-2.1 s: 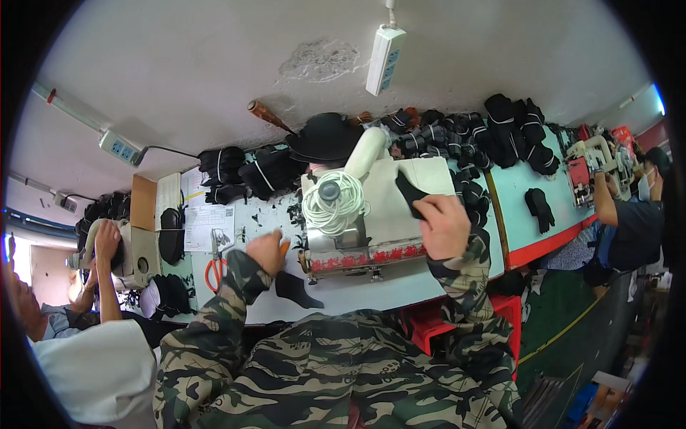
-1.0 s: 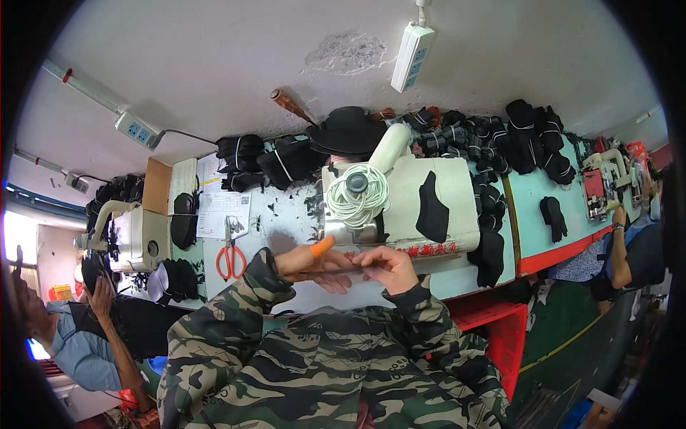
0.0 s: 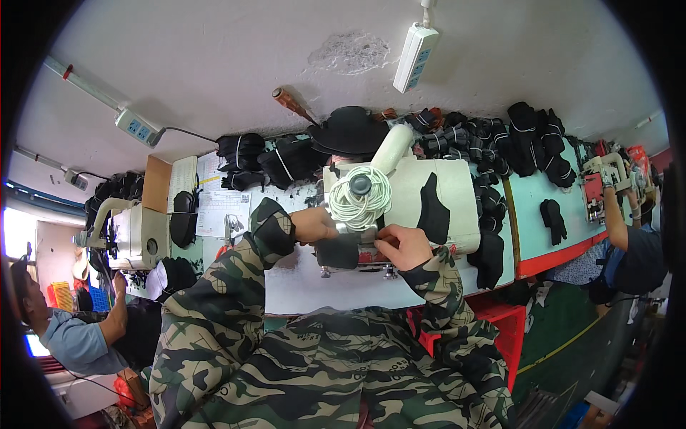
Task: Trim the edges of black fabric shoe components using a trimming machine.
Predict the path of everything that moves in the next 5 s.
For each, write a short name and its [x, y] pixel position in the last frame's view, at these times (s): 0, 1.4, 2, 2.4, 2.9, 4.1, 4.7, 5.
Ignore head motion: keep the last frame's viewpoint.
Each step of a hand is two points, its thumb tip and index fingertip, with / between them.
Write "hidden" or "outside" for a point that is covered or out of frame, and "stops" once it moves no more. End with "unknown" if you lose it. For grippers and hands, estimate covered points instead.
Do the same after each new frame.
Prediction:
black fabric shoe piece: [433, 211] [433, 211] [433, 211] [422, 205] [435, 202] [446, 221] hidden hidden
black fabric shoe piece: [343, 250] [394, 281] [414, 272] [423, 211] [431, 205] [447, 223] hidden hidden
large stack of black fabric pieces: [488, 257] [488, 257] [488, 257] [488, 257] [488, 257] [488, 257] [479, 258] [464, 289]
left hand: [336, 231]/[327, 238] [379, 276]/[388, 283] [399, 261]/[401, 274] [413, 227]/[405, 207] [432, 225]/[432, 197] [430, 237]/[435, 206] [478, 245]/[462, 244] [477, 274]/[468, 273]
right hand: [379, 244]/[381, 238] [404, 283]/[402, 277] [419, 266]/[417, 264] [431, 218]/[442, 204] [444, 223]/[446, 215] [464, 242]/[466, 232] [487, 249]/[481, 252] [471, 286]/[467, 285]

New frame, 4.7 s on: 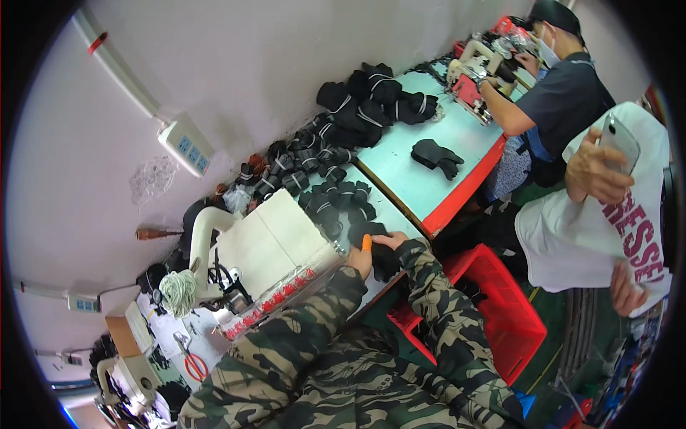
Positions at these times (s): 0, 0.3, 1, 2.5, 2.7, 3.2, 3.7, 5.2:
large stack of black fabric pieces: [376, 247] [382, 282] [344, 378] [278, 380] [281, 379] [228, 393] [250, 373] [411, 347]
white rubber band: hidden hidden hidden [191, 337] [167, 333] [179, 347] [204, 371] [419, 346]
left hand: [363, 239]/[354, 246] [379, 264]/[376, 266] [325, 350]/[328, 328] [190, 340]/[189, 338] [162, 328]/[159, 329] [193, 360]/[195, 353] [208, 379]/[199, 340] [408, 362]/[403, 351]
right hand: [372, 237]/[376, 239] [383, 277]/[387, 274] [354, 388]/[333, 356] [286, 407]/[271, 383] [289, 406]/[275, 388] [244, 420]/[220, 387] [260, 398]/[249, 362] [416, 348]/[410, 333]

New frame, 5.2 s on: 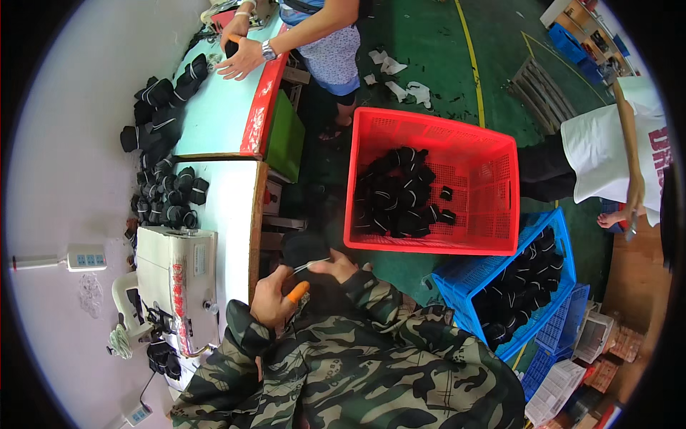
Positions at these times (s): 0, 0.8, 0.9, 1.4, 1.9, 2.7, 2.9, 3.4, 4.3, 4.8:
large stack of black fabric pieces: [310, 268] [388, 225] [379, 234] [381, 211] hidden hidden hidden hidden hidden hidden
white rubber band: [309, 264] [386, 215] [376, 224] hidden hidden hidden hidden hidden hidden hidden
small bundle of black fabric pieces: [178, 364] [178, 364] [178, 364] [178, 364] [178, 364] [178, 364] [181, 363] [228, 392] [212, 377] hidden
right hand: [312, 266]/[308, 253] [386, 215]/[393, 224] [377, 223]/[380, 231] [373, 229]/[383, 231] [260, 298]/[266, 284] [244, 285]/[247, 283] [244, 289]/[246, 287] [248, 291]/[254, 285] [223, 378]/[230, 375] [212, 356]/[212, 340]

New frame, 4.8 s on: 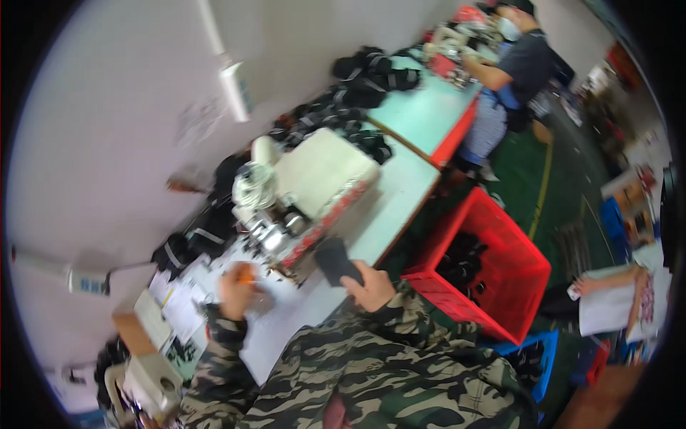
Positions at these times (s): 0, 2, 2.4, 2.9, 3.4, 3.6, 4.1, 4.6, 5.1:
thin stack of black fabric pieces: [337, 263] [342, 244] [302, 277] [302, 272] [298, 265] [300, 257] [299, 251] [299, 252] [303, 245]
left hand: [255, 273]/[255, 268] [231, 317]/[224, 315] [272, 267]/[278, 241] [288, 259]/[294, 256] [280, 250]/[275, 252] [281, 249]/[279, 248] [280, 248]/[277, 251] [279, 255]/[276, 258] [279, 253]/[284, 260]
right hand: [344, 279]/[347, 265] [358, 240]/[345, 247] [313, 261]/[304, 282] [315, 263]/[315, 266] [309, 251]/[310, 255] [313, 259]/[312, 261] [312, 251]/[311, 249] stops

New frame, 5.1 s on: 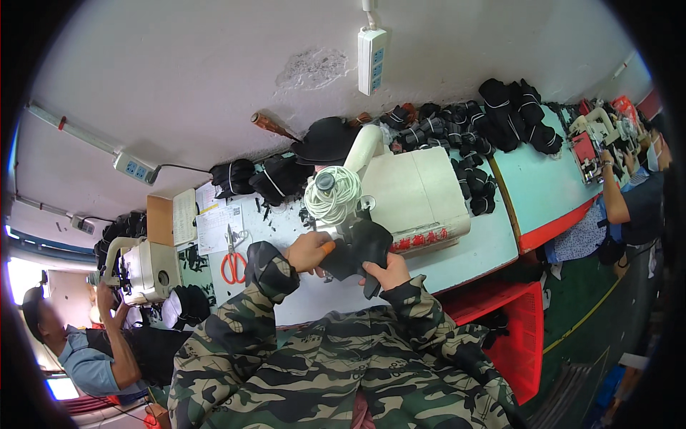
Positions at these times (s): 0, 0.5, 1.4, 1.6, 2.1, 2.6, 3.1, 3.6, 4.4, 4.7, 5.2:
thin stack of black fabric pieces: [358, 252] [360, 250] [360, 274] [333, 274] [333, 250] [359, 247] [419, 188] stops
left hand: [332, 244]/[332, 251] [334, 237]/[333, 244] [354, 282]/[355, 271] [340, 261]/[344, 258] [330, 242]/[329, 243] [343, 235]/[351, 218] [342, 238]/[347, 220] [330, 240]/[330, 238] [343, 247]/[339, 242] [342, 251]/[343, 252] [335, 239]/[332, 239]
right hand: [366, 264]/[365, 260] [366, 262]/[365, 258] [355, 282]/[350, 282] [356, 259]/[360, 260] [370, 238]/[375, 234] [393, 223]/[388, 212] [377, 243]/[374, 226] [407, 225]/[405, 215] [384, 240]/[387, 233] [356, 261]/[355, 260] [366, 244]/[371, 236]

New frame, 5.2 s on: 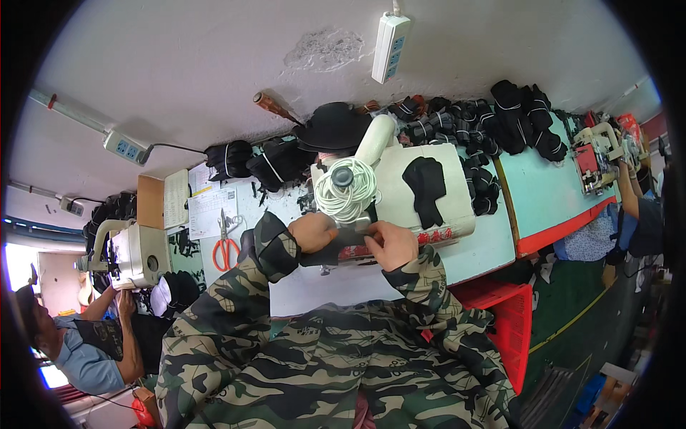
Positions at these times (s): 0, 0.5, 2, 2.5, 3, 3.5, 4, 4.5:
thin stack of black fabric pieces: [424, 188] [424, 188] [426, 182] [496, 221] [478, 244] stops
left hand: [335, 231]/[332, 230] [350, 236]/[354, 235] [422, 203]/[412, 183] [441, 263]/[439, 246] [320, 264]/[322, 263] [308, 206]/[311, 199] [307, 203]/[314, 203] [307, 202]/[314, 204]
right hand: [369, 239]/[374, 230] [393, 236]/[392, 223] [447, 183]/[457, 175] [491, 240]/[494, 231] [390, 275]/[393, 269] [388, 263]/[394, 263] [390, 263]/[394, 264] [388, 263]/[392, 269]

